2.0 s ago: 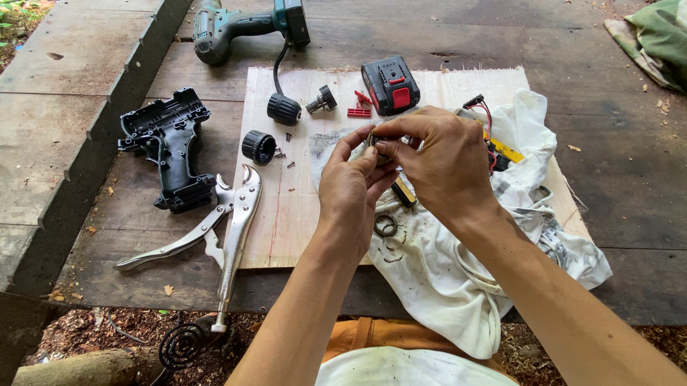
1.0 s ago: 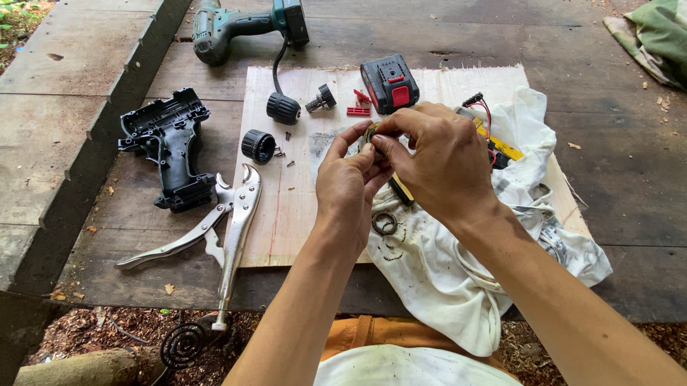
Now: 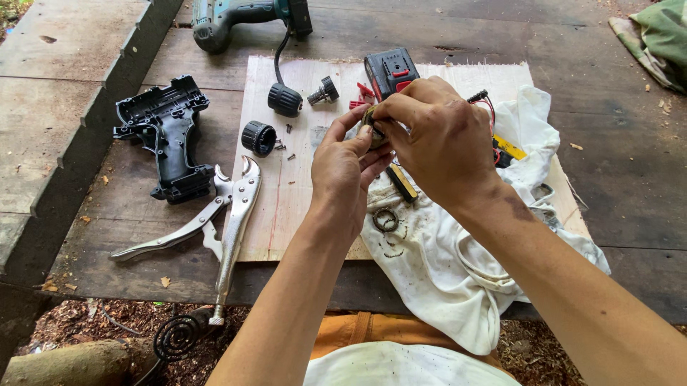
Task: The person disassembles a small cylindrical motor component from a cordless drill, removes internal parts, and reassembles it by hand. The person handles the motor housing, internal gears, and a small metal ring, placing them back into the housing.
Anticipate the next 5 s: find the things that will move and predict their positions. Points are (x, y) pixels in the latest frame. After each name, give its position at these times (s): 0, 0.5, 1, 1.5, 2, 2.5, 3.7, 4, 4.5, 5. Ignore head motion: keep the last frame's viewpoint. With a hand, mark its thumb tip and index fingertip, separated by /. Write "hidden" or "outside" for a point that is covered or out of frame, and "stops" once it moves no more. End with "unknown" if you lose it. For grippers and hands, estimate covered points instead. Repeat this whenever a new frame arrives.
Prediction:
left hand: (363, 127)/(370, 108) (363, 130)/(368, 111) (365, 131)/(369, 110) (368, 129)/(368, 106) (368, 127)/(371, 105) (371, 133)/(372, 108) (373, 140)/(375, 114) (374, 145)/(372, 121) stops
right hand: (381, 120)/(383, 112) (380, 122)/(378, 113) (377, 120)/(382, 110) (379, 118)/(384, 110) (379, 119)/(387, 111) (381, 120)/(388, 116) (386, 126)/(399, 121) (385, 127)/(398, 126) (393, 134)/(391, 123) (391, 142)/(398, 134)

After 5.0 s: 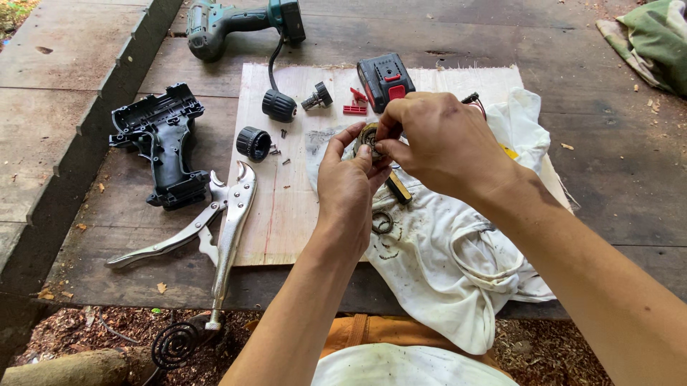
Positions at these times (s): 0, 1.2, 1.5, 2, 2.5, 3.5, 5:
cylindrical metal gear housing: (369, 142) (371, 144) (373, 143) (377, 139) (376, 140) (380, 146) (382, 152)
left hand: (365, 145)/(366, 126) (367, 143)/(369, 125) (365, 139)/(369, 125) (371, 136)/(372, 123) (374, 138)/(375, 125) (373, 140)/(378, 130) (379, 143)/(378, 128)
right hand: (383, 143)/(390, 136) (380, 133)/(374, 126) (379, 130)/(373, 124) (379, 123)/(384, 113) (376, 129)/(381, 118) (383, 140)/(381, 130) (394, 138)/(383, 141)

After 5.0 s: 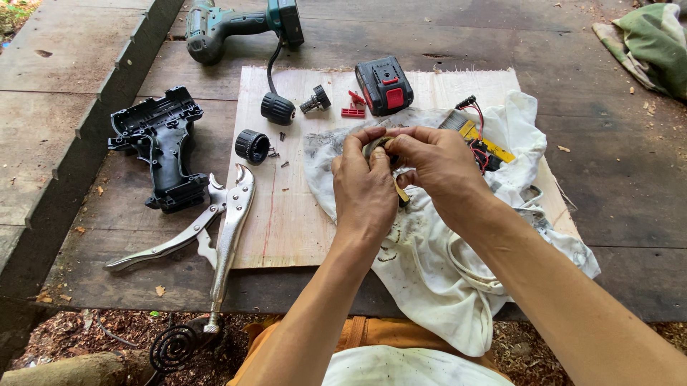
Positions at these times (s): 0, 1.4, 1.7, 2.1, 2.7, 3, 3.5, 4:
left hand: (377, 145)/(377, 130) (375, 152)/(377, 143) (374, 153)/(377, 143) (373, 154)/(379, 148) (374, 151)/(378, 145) (374, 151)/(374, 141) (368, 156)/(369, 143) (379, 161)/(373, 143)
right hand: (393, 140)/(381, 143) (389, 146)/(376, 144) (387, 149)/(377, 146) (389, 150)/(379, 150) (388, 147)/(379, 148) (384, 147)/(377, 146) (384, 160)/(387, 143) (383, 161)/(388, 144)

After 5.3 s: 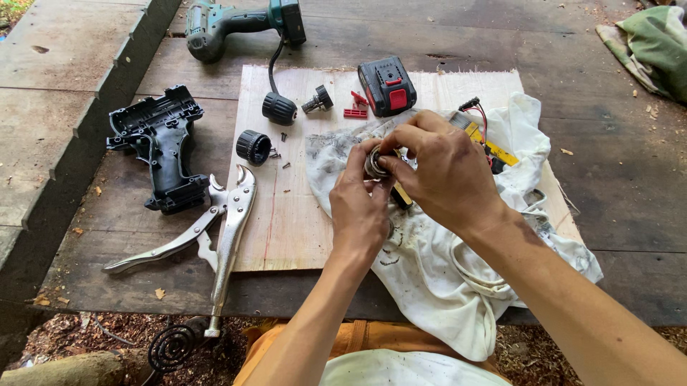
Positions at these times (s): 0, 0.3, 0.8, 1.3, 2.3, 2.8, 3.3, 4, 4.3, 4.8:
cylindrical metal gear housing: (379, 163) (373, 161) (365, 153) (361, 149) (337, 102) (335, 105) (338, 105) (364, 123) (369, 133) (371, 139)
left hand: (391, 171)/(383, 144) (380, 170)/(375, 143) (370, 171)/(367, 137) (364, 169)/(362, 132) (344, 116)/(336, 84) (346, 114)/(336, 87) (351, 113)/(338, 86) (372, 138)/(362, 98) (382, 147)/(368, 108) (387, 147)/(373, 113)
right hand: (382, 160)/(387, 145) (376, 159)/(383, 149) (369, 153)/(374, 143) (363, 149)/(371, 138) (338, 99)/(347, 95) (342, 99)/(350, 96) (345, 100)/(345, 90) (374, 127)/(378, 121) (381, 124)/(386, 121) (384, 136)/(387, 125)

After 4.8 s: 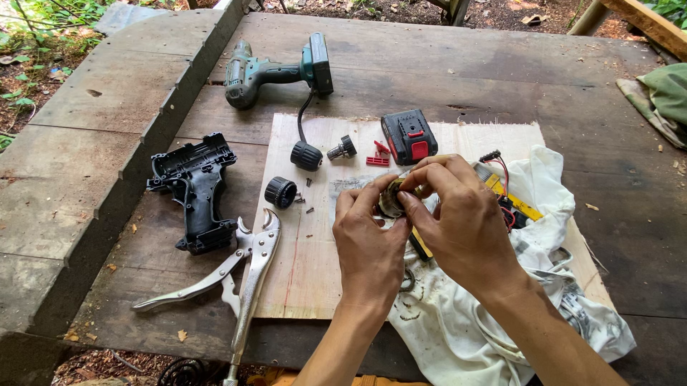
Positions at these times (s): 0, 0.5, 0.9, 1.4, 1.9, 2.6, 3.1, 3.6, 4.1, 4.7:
left hand: (409, 207)/(395, 173) (407, 215)/(396, 175) (404, 212)/(396, 180) (412, 208)/(401, 177) (422, 209)/(402, 175) (416, 210)/(402, 174) (410, 213)/(396, 178) (412, 209)/(398, 181) (408, 210)/(393, 193) (410, 210)/(391, 197)
right hand: (406, 197)/(409, 186) (405, 198)/(404, 183) (405, 200)/(411, 188) (413, 197)/(420, 188) (445, 177)/(440, 178) (428, 198)/(429, 193) (421, 209)/(418, 193) (419, 211)/(429, 193) (416, 210)/(417, 215) (419, 211)/(416, 222)

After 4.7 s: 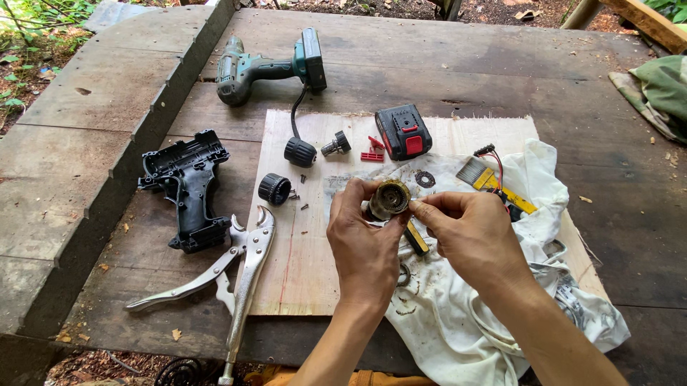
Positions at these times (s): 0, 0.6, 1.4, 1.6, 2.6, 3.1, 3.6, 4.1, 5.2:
cylindrical metal gear housing: (390, 199) (392, 183) (399, 186) (401, 186) (405, 196) (404, 198) stops
left hand: (407, 205)/(387, 192) (414, 192)/(393, 175) (415, 196)/(392, 169) (414, 198)/(395, 170) (425, 208)/(403, 176) (423, 210)/(404, 179) (423, 209)/(406, 177) (427, 209)/(409, 181) (423, 219)/(405, 182)
right hand: (416, 205)/(414, 216) (443, 185)/(427, 178) (447, 190)/(431, 179) (458, 176)/(443, 178) (416, 188)/(412, 175) (412, 192)/(408, 180) (417, 188)/(412, 176) (413, 188)/(409, 180) (413, 194)/(421, 188)

